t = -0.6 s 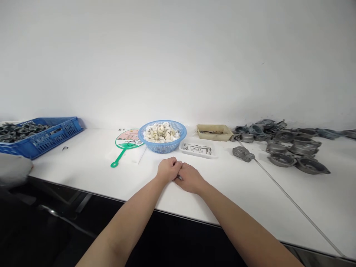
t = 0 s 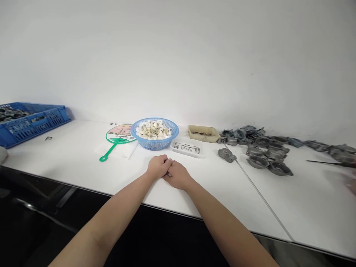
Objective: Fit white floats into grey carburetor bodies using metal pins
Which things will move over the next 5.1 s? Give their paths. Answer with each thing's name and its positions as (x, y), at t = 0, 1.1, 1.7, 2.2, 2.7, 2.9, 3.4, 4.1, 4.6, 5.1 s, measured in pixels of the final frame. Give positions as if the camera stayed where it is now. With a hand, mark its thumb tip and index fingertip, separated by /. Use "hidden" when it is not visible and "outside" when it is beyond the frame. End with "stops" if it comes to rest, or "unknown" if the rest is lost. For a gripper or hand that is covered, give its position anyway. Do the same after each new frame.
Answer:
left hand: (170, 159)/(167, 166) (194, 220)/(195, 205) outside unknown
right hand: (164, 174)/(163, 169) (165, 170)/(165, 162) (167, 171)/(168, 172) (166, 175)/(168, 175) (166, 175)/(167, 174) (167, 174)/(168, 174) (166, 173)/(167, 173) (167, 171)/(167, 172) (169, 171)/(169, 172) (171, 168)/(171, 171)

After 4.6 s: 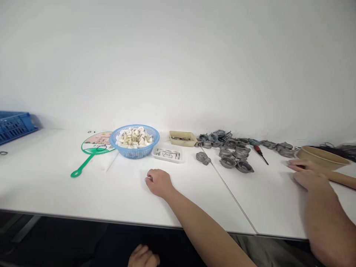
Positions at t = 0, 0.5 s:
left hand: (159, 262)/(157, 265) (153, 207)/(151, 211)

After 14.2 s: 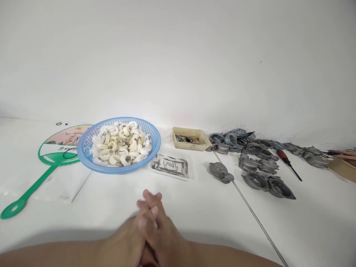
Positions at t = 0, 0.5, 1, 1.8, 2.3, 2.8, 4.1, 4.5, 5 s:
left hand: (158, 262)/(156, 208) (149, 241)/(159, 223) (150, 238)/(158, 222) (150, 237)/(158, 221) (151, 238)/(160, 222) stops
right hand: (138, 246)/(137, 219) (175, 176)/(170, 169) (178, 170)/(172, 166) (170, 174)/(169, 167) (156, 203)/(149, 198) (157, 201)/(150, 196) (165, 177)/(168, 172) (166, 178)/(167, 171) (166, 177)/(171, 160)

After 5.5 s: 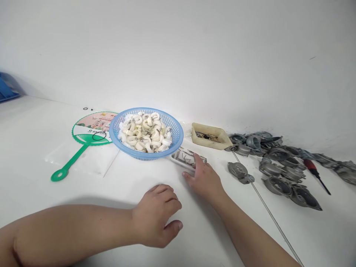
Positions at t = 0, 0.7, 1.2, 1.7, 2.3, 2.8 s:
right hand: (186, 171)/(194, 153) (190, 170)/(192, 156) (190, 170)/(192, 154) (189, 167)/(183, 150) (188, 166)/(184, 165) (189, 165)/(185, 164)

